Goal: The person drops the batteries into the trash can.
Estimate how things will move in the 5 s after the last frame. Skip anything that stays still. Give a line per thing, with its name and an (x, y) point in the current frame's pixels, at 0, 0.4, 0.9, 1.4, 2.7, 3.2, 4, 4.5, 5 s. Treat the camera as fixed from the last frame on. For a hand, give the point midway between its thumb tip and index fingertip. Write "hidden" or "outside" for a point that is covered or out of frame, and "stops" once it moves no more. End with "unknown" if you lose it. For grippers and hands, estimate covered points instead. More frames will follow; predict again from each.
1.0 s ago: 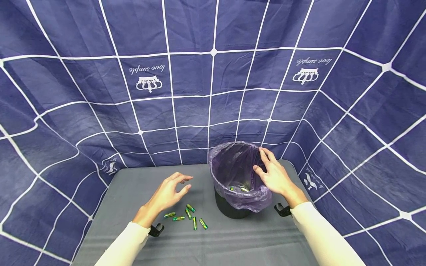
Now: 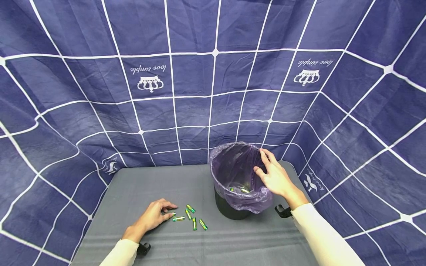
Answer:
green and gold battery: (170, 215) (170, 211) (168, 215) (168, 216) (172, 207) (178, 198) (197, 172) (212, 159) (225, 152)
left hand: (172, 215) (170, 215) (168, 220) (166, 220) (171, 210) (178, 201) (198, 174) (213, 161) (227, 154)

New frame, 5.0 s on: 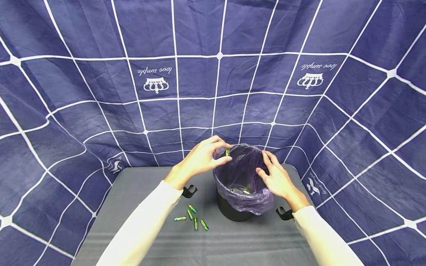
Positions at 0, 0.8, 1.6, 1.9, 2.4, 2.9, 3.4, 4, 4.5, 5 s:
green and gold battery: (204, 225) (204, 225) (204, 225) (204, 225) (204, 225) (204, 225) (204, 225) (203, 222) (206, 215) (207, 203)
left hand: (229, 155) (231, 157) (202, 180) (193, 197) (193, 219) (201, 229) (203, 229) (202, 227) (205, 220) (207, 207)

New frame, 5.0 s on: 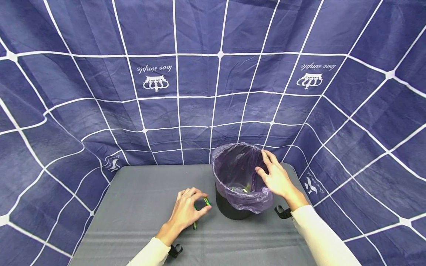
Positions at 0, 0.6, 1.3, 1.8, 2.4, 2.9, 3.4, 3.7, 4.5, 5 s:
green and gold battery: (207, 202) (206, 180) (215, 151) (232, 147) hidden hidden hidden hidden hidden hidden
left hand: (207, 206) (205, 182) (214, 152) (232, 148) (229, 154) (216, 161) (205, 172) (200, 179) (196, 209) (194, 224)

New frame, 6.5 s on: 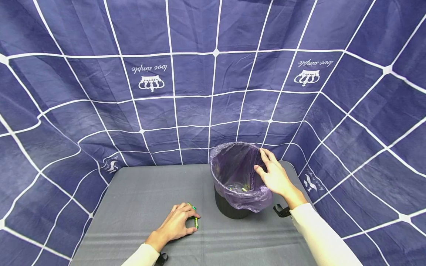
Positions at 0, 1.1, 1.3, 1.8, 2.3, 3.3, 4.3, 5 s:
green and gold battery: (196, 222) (202, 211) (202, 206) (203, 192) (204, 176) (230, 144) hidden hidden
left hand: (195, 227) (200, 215) (200, 210) (202, 196) (202, 178) (229, 145) (221, 151) (205, 164)

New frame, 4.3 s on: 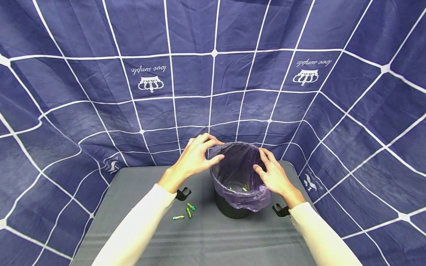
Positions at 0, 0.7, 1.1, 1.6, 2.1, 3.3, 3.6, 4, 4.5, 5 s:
green and gold battery: (191, 207) (191, 207) (191, 207) (191, 207) (191, 207) (191, 207) (191, 207) (191, 205) (191, 197) (192, 187)
left hand: (220, 151) (204, 164) (196, 178) (191, 199) (191, 209) (191, 210) (191, 210) (191, 209) (191, 201) (192, 188)

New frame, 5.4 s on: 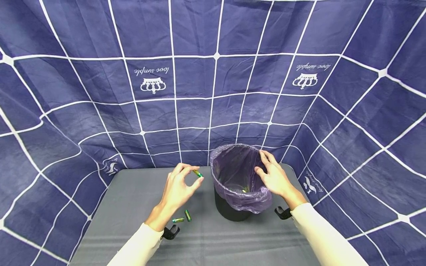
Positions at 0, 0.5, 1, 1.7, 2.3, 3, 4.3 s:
green and gold battery: (198, 174) (213, 154) (231, 140) (232, 166) hidden hidden hidden
left hand: (198, 176) (212, 156) (233, 142) (237, 143) (225, 148) (206, 159) (188, 194)

